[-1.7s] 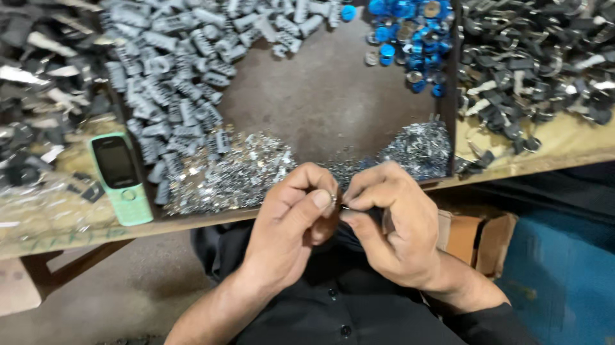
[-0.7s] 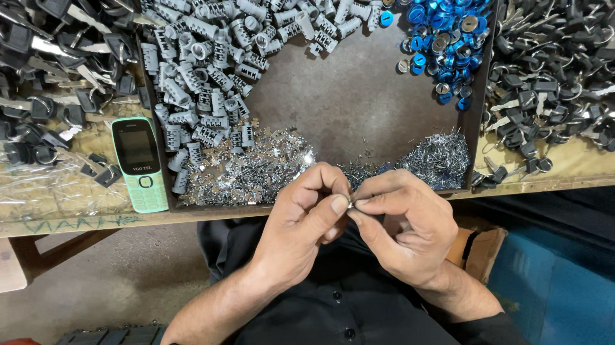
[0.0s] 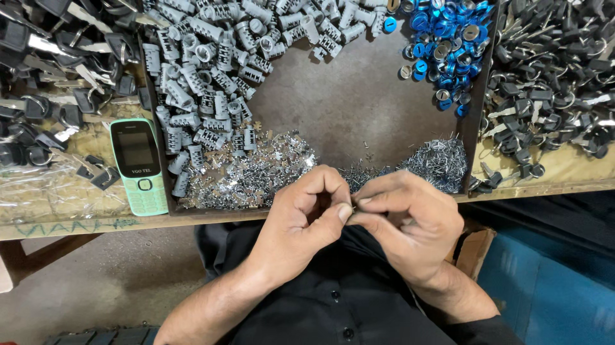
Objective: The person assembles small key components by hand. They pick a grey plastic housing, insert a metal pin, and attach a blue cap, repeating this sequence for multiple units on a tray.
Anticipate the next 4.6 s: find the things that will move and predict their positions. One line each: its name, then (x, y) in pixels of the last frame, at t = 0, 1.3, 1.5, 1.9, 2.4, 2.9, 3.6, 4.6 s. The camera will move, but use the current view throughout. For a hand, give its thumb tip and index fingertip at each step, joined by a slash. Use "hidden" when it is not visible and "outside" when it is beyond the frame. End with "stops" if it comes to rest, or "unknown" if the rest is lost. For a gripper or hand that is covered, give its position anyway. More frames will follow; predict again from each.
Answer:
grey plastic lock housing: hidden hidden hidden (332, 162) (335, 202) (336, 207) (338, 206) (326, 194)
small metal shutter and pin: (353, 207) hidden hidden hidden (325, 203) hidden hidden hidden
left hand: (347, 209)/(338, 209) (312, 187)/(306, 189) (311, 188)/(308, 189) (307, 191)/(304, 194) (316, 202)/(313, 204) (326, 211)/(313, 210) (328, 205)/(321, 209) (330, 206)/(322, 197)
right hand: (351, 211)/(367, 204) (217, 85)/(211, 57) (251, 95)/(245, 66) (332, 168)/(329, 143) (334, 203)/(339, 183) (332, 199)/(340, 188) (341, 197)/(349, 191) (351, 192)/(343, 172)

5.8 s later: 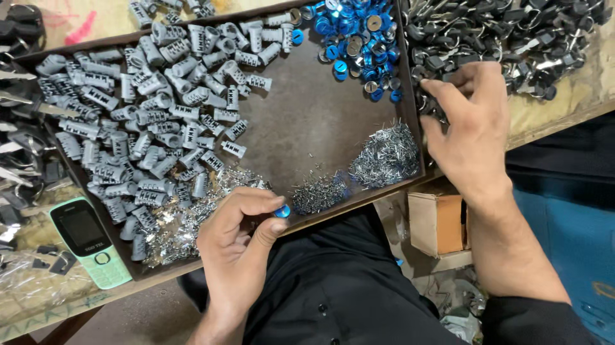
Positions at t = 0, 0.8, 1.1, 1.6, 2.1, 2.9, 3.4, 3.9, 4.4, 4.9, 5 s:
grey plastic lock housing: (279, 213) (282, 214) (275, 221) (276, 218) (278, 215) (288, 219) (299, 224) (310, 230) (295, 166) (279, 104) (275, 100)
blue lock cap: (283, 211) (285, 211) (274, 214) (276, 213) (281, 213) (299, 214) (291, 229) (316, 230) (303, 165) (290, 101) (288, 100)
pair of black-headed keys on a ring: hidden (431, 138) (335, 191) (307, 201) (333, 197) (318, 202) (329, 202) (342, 210) (320, 226) (310, 99) (312, 93)
left hand: (284, 219)/(277, 207) (285, 215)/(282, 203) (270, 215)/(273, 201) (276, 210)/(277, 200) (290, 211)/(282, 196) (309, 216)/(297, 196) (281, 212)/(301, 205) (305, 223)/(323, 211) (316, 242)/(306, 223) (239, 209)/(227, 203) (234, 212)/(227, 208)
right hand: (427, 118)/(428, 82) (441, 125)/(448, 107) (342, 194)/(342, 176) (318, 211)/(312, 189) (338, 182)/(332, 173) (323, 194)/(319, 186) (303, 235)/(292, 207) (299, 258)/(320, 205) (323, 225)/(295, 191) (305, 139)/(294, 116) (290, 178)/(280, 155)

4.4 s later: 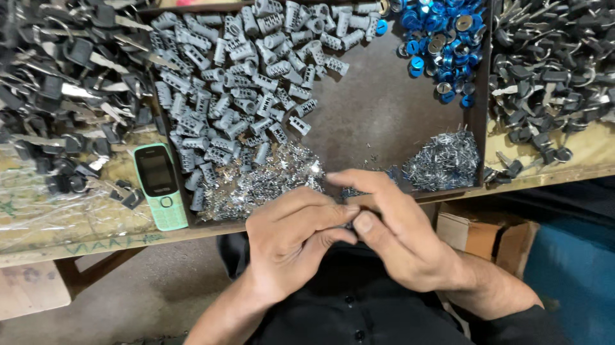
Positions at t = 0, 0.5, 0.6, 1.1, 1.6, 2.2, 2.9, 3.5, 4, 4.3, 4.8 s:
grey plastic lock housing: (349, 152) (346, 91) (343, 86) stops
blue lock cap: (357, 153) (357, 89) stops
pair of black-headed keys on a ring: (359, 217) (376, 91) (379, 86) stops
small metal shutter and pin: hidden hidden hidden (301, 169) (317, 196) (337, 229) (344, 218) (351, 209) (358, 204) (360, 204) (347, 196)
left hand: (351, 232)/(346, 211) (284, 185)/(274, 177) (278, 187)/(272, 182) (263, 198)/(258, 194) (303, 208)/(293, 200) (330, 231)/(328, 225) (298, 209)/(294, 215) (346, 212)/(339, 213) (351, 207)/(348, 208) (353, 207)/(347, 206) (344, 199)/(340, 202)
right hand: (360, 218)/(339, 180) (359, 131)/(355, 106) (336, 166)/(332, 142) (331, 180)/(310, 171) (330, 184)/(319, 168) (336, 228)/(343, 224) (372, 161)/(369, 147) (368, 203)/(363, 204) (371, 206)/(369, 201) (372, 205)/(368, 201) (450, 165)/(452, 135)

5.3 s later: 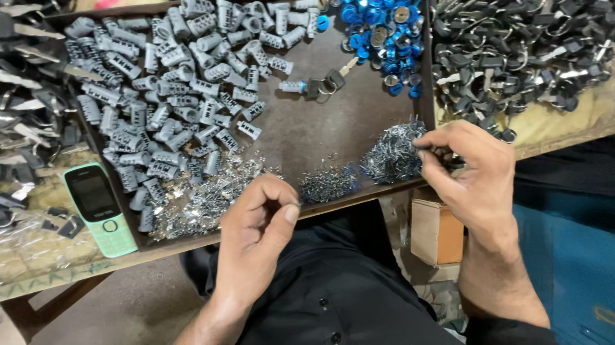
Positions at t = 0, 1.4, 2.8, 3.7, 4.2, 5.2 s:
grey plastic lock housing: hidden hidden (318, 202) (311, 213) (312, 216) (308, 211)
left hand: (295, 209)/(291, 211) (297, 204)/(296, 204) (296, 208)/(291, 209) (303, 219)/(286, 221) (299, 223)/(286, 221) (300, 222)/(299, 209)
right hand: (429, 154)/(424, 140) (304, 209)/(317, 202) (324, 198)/(313, 188) (312, 205)/(297, 191) (316, 206)/(299, 196) (313, 225)/(309, 194)

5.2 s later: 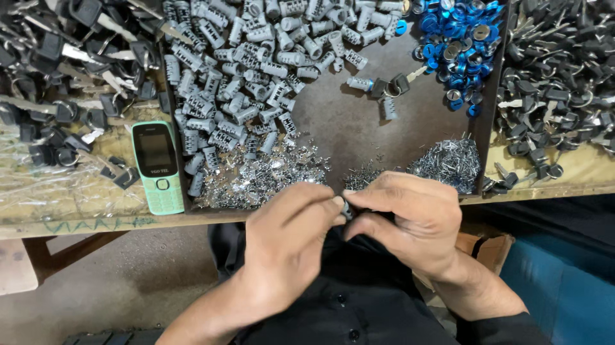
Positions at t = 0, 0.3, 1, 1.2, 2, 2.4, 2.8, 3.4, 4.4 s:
grey plastic lock housing: (345, 208) (326, 197) (330, 199) (348, 201) (344, 207) (343, 205) (338, 204) (344, 206) (328, 196)
blue lock cap: hidden hidden (400, 147) (359, 197) (350, 197) (354, 199) (351, 198) (351, 200) (332, 194)
left hand: (335, 217)/(339, 204) (325, 204)/(320, 206) (334, 203)/(331, 195) (350, 211)/(345, 204) (350, 216)/(341, 211) (346, 212)/(337, 208) (342, 213)/(332, 208) (346, 214)/(334, 210) (332, 200)/(334, 186)
right hand: (345, 223)/(349, 192) (349, 224)/(348, 188) (414, 145)/(402, 134) (375, 195)/(362, 184) (360, 206)/(353, 183) (362, 209)/(357, 189) (361, 211)/(351, 186) (357, 210)/(352, 189) (398, 97)/(395, 70)

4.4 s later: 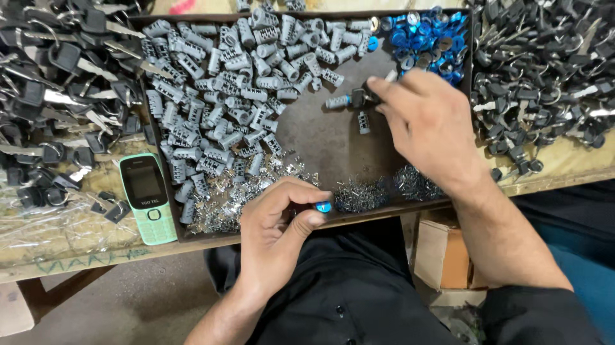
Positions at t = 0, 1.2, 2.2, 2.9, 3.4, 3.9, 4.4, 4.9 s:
pair of black-headed keys on a ring: (370, 94) (359, 230) hidden hidden hidden hidden hidden hidden
grey plastic lock housing: (320, 208) (324, 225) hidden hidden hidden hidden hidden hidden
blue lock cap: (324, 206) (330, 224) hidden hidden hidden hidden hidden hidden
small metal shutter and pin: hidden hidden hidden (346, 238) (332, 224) (347, 218) stops
left hand: (324, 212)/(325, 198) (325, 227)/(327, 208) (270, 201)/(263, 197) (340, 241)/(334, 237) (328, 224)/(318, 227) (341, 217)/(335, 220) (341, 224)/(338, 224) (343, 221)/(339, 224)
right hand: (379, 105)/(374, 81) (358, 229)/(350, 213) (304, 154)/(295, 143) (339, 242)/(350, 220) (360, 156)/(363, 151) (357, 219)/(359, 209) (354, 218)/(362, 210) (355, 215)/(353, 206)

